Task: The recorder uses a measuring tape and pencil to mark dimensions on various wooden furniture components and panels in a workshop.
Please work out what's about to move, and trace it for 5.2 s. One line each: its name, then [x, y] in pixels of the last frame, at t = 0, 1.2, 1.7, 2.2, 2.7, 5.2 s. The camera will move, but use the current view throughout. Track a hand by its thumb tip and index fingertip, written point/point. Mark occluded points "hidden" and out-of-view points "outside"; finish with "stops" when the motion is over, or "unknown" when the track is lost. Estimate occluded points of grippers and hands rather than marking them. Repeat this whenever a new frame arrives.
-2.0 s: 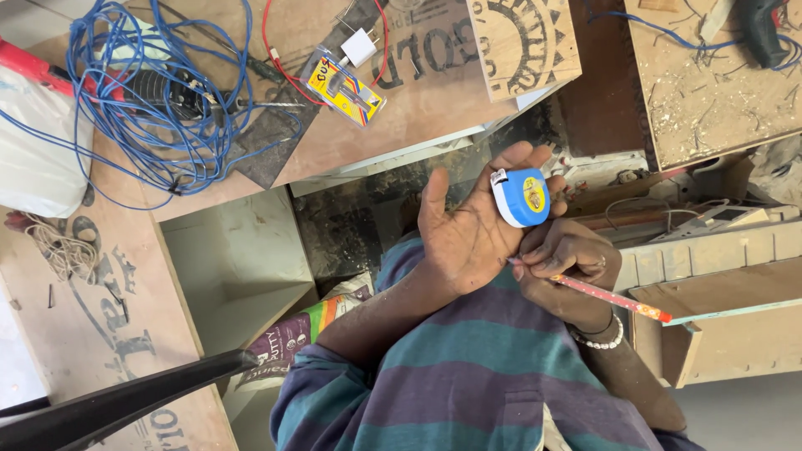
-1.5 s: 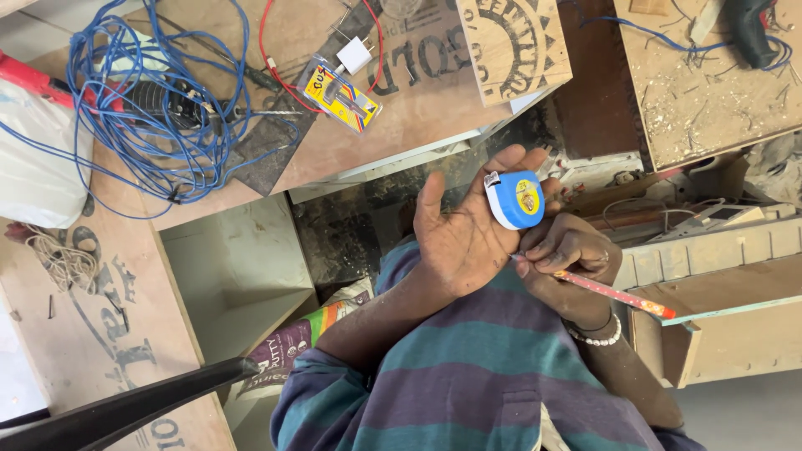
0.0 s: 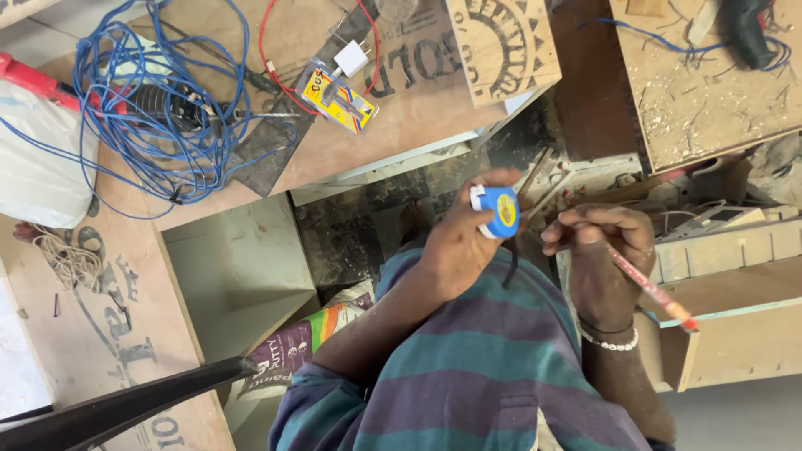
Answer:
blue and white measuring tape: [496, 212] [514, 211] [440, 136] outside outside outside
red pencil: [648, 286] [611, 208] [612, 131] [607, 32] [687, 5] outside
left hand: [477, 207]/[503, 173] [545, 227]/[518, 198] [478, 155]/[444, 109] outside outside outside
right hand: [583, 237]/[589, 225] [560, 199]/[559, 189] [569, 116]/[571, 110] [584, 32]/[576, 26] [658, 2]/outside outside

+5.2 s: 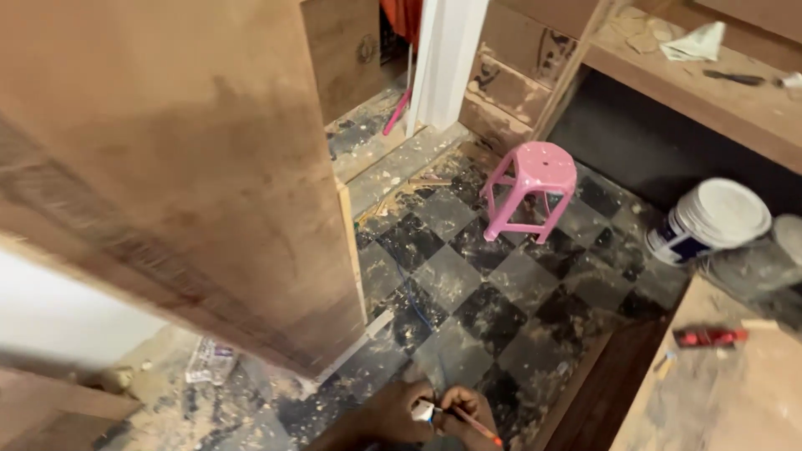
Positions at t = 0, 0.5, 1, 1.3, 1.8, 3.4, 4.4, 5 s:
blue and white measuring tape: [424, 411] [496, 202] [450, 137] [403, 94] [332, 109] outside outside outside
red pencil: [477, 426] [544, 251] [512, 118] [447, 58] [378, 60] outside outside outside
left hand: [431, 431]/[435, 403] [495, 212]/[492, 205] [430, 118]/[421, 123] [388, 109]/[388, 116] [338, 120]/[338, 124] outside outside outside
right hand: [442, 426]/[449, 419] [548, 244]/[543, 244] [501, 115]/[497, 110] [433, 63]/[427, 64] [365, 63]/[368, 75] outside outside outside

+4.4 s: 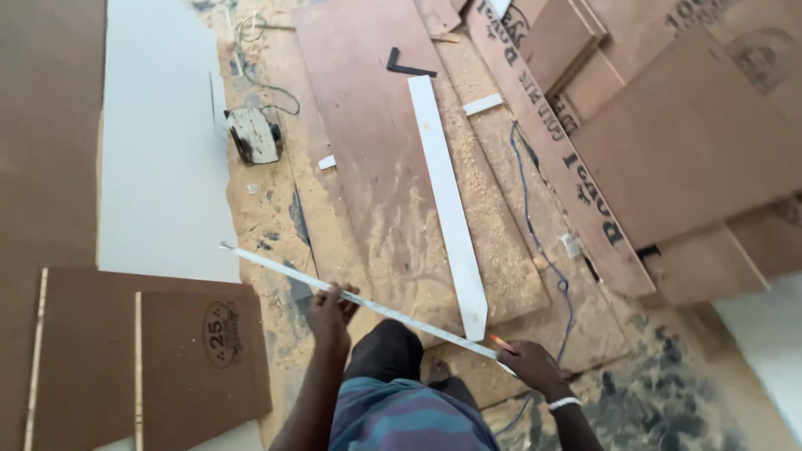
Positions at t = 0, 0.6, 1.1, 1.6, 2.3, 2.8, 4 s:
blue and white measuring tape: [401, 318] [391, 161] [358, 78] outside outside outside outside
red pencil: [501, 343] [543, 164] [433, 63] outside outside outside outside
left hand: [337, 290]/[339, 290] [267, 149]/[269, 151] [304, 87]/[306, 88] outside outside outside outside
right hand: [495, 356]/[510, 366] [542, 165]/[545, 166] [438, 59]/[440, 66] outside outside outside outside

